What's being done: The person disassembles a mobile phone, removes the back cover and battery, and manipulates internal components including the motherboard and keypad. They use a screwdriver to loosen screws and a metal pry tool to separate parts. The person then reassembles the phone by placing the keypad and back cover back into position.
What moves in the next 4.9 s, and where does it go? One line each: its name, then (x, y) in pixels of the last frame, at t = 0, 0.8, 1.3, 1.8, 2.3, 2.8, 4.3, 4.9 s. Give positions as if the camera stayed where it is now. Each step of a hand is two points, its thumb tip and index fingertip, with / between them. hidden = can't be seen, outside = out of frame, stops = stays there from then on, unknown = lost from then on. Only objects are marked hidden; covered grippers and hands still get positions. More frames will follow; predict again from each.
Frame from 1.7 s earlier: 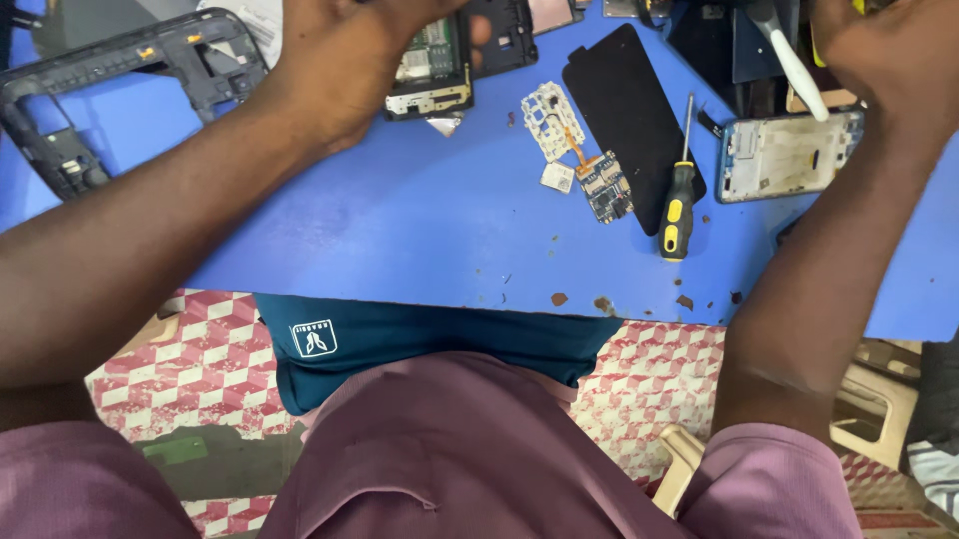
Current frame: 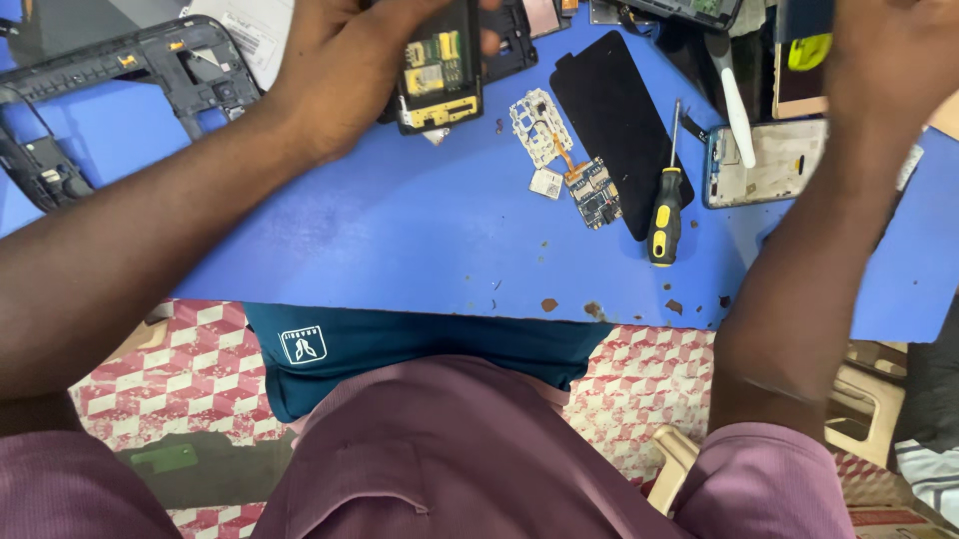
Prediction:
smartphone body with exposed circuitry: (437, 54) (479, 73) (471, 97) (450, 99) (451, 97) (472, 105) (630, 44) (604, 5)
dark blue Karbonn back cover: (809, 15) (534, 60) (508, 86) (465, 98) (461, 96) (480, 104) (630, 37) (604, 5)
slim brown precision screwdriver: hidden (570, 222) (539, 238) (565, 121) (520, 98) (677, 27) hidden (737, 10)
left hand: outside/(479, 6) (489, 74)/(534, 17) (509, 98)/(542, 46) (456, 81)/(522, 96) (482, 102)/(520, 54) (469, 129)/(559, 55) (519, 92)/(498, 132) (505, 57)/(459, 74)
right hand: outside (505, 148)/(532, 123) (476, 201)/(496, 152) (495, 211)/(539, 41) (479, 215)/(519, 6) (575, 67)/(600, 24) outside outside

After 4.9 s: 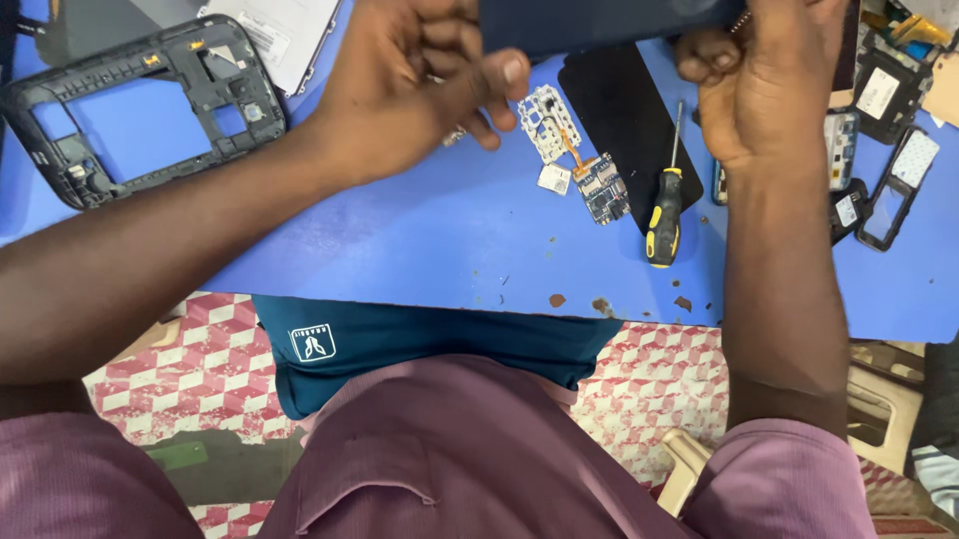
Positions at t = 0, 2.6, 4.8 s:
slim brown precision screwdriver: (740, 21) hidden (578, 52)
cracked display panel with silver back: hidden (512, 4) outside
right hand: outside outside (540, 23)/outside

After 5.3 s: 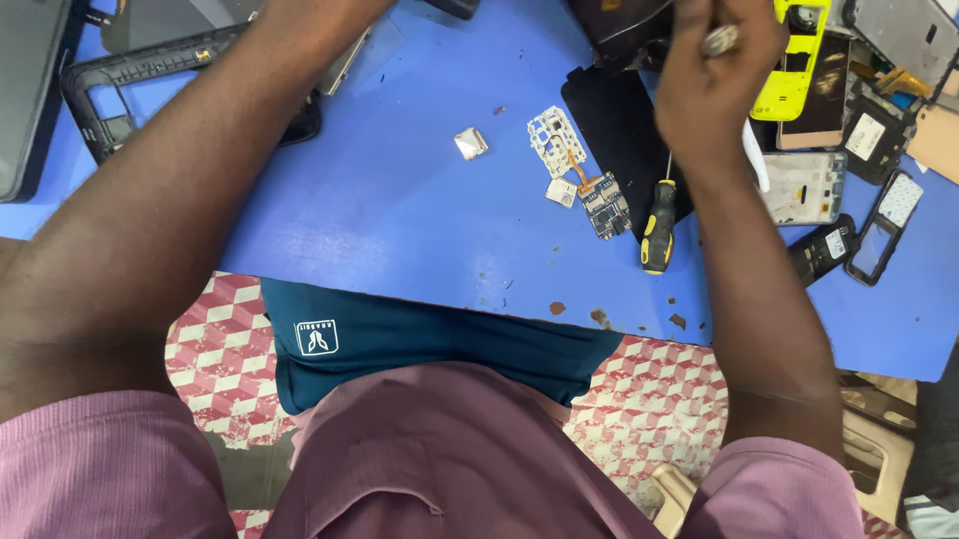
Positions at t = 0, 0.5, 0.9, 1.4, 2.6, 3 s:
slim brown precision screwdriver: (719, 40) (731, 20) (688, 57) (684, 56) (740, 12) (753, 10)
black phone chassis with white label: hidden (519, 26) (527, 33) (537, 37) (533, 50) (534, 50)
cracked display panel with silver back: (622, 24) (622, 12) (609, 20) (580, 26) (665, 36) (667, 41)
right hand: outside (663, 20)/outside (626, 62)/(643, 3) (598, 51)/(615, 42) (700, 26)/outside (702, 23)/(699, 16)

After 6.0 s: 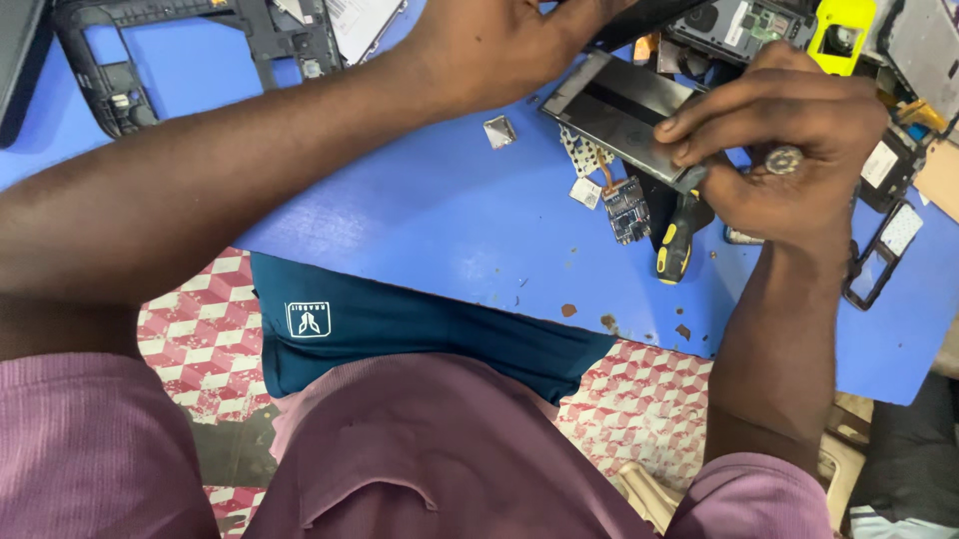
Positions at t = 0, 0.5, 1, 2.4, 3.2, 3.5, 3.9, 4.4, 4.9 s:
slim brown precision screwdriver: (779, 159) (793, 164) (840, 156) (814, 121) (783, 176) (761, 173) (737, 144) (659, 90) (685, 76)
black phone chassis with white label: (637, 18) (609, 12) (654, 20) (629, 21) (667, 24) (669, 22) (691, 31) (627, 36) (651, 31)
cracked display panel with silver back: (629, 117) (657, 84) (653, 92) (682, 37) (663, 64) (676, 65) (643, 98) (601, 122) (603, 119)
left hand: (591, 6)/(608, 0) outside/(597, 12) (617, 14)/outside outside/(580, 23) (597, 54)/outside (636, 43)/(666, 13) (631, 32)/(664, 11) (588, 92)/(613, 26) (600, 12)/(608, 11)
right hand: (711, 151)/(689, 142) (718, 142)/(712, 123) (710, 104)/(724, 106) (713, 67)/(762, 40) (707, 75)/(738, 69) (712, 64)/(748, 43) (677, 63)/(719, 57) (613, 72)/(645, 72) (611, 89)/(641, 107)

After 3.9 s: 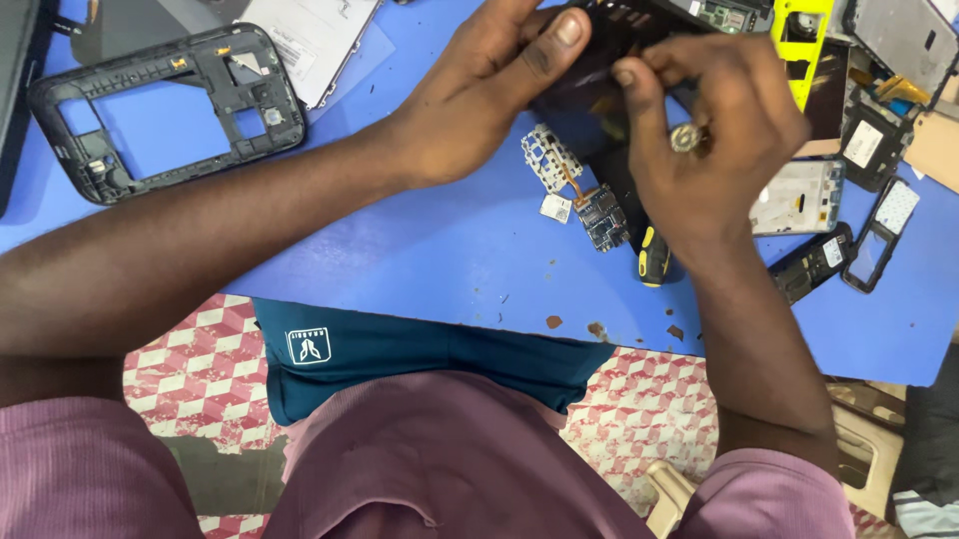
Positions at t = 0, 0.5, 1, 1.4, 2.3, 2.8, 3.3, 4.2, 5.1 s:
slim brown precision screwdriver: (689, 136) (613, 89) (642, 72) (655, 64) (720, 86) (739, 102) (690, 142) (730, 99) (673, 75)
black phone chassis with white label: (629, 30) (578, 38) (600, 31) (601, 15) (576, 15) (611, 39) (620, 16) (596, 40) (548, 39)
cracked display panel with silver back: (592, 99) (562, 124) (565, 121) (566, 105) (603, 92) (618, 93) (611, 72) outside outside
left hand: (566, 37)/(604, 11) (547, 97)/(564, 29) (545, 18)/(558, 16) outside (545, 23)/(570, 1) (542, 98)/(576, 43) (544, 61)/outside (551, 37)/outside (524, 18)/outside
right hand: (622, 62)/(659, 53) (566, 75)/(598, 72) (570, 91)/(602, 106) (578, 90)/(592, 87) (619, 74)/(643, 51) (640, 54)/(682, 49) (605, 76)/(650, 49) (665, 36)/(683, 0) (585, 28)/outside

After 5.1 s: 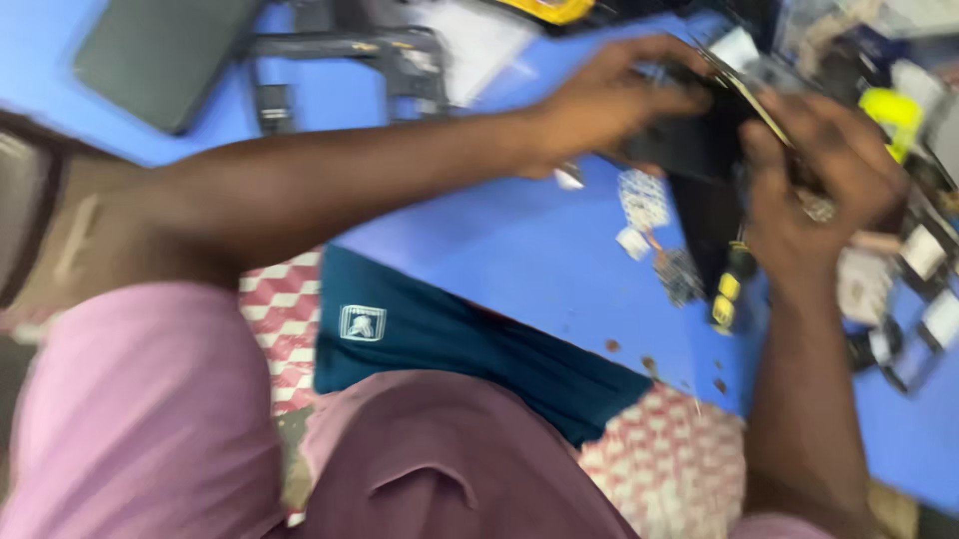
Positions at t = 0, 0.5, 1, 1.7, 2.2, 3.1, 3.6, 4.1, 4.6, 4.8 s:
slim brown precision screwdriver: (809, 192) hidden hidden (816, 185) (798, 189) (771, 231) (758, 234) (757, 223) (754, 243) (749, 243)
black phone chassis with white label: (692, 132) hidden hidden (716, 142) (724, 152) (707, 136) (697, 127) (727, 121) (711, 147) (717, 142)
cracked display panel with silver back: (749, 99) hidden hidden (810, 133) (782, 132) (755, 164) (746, 163) (757, 169) (763, 172) (772, 174)

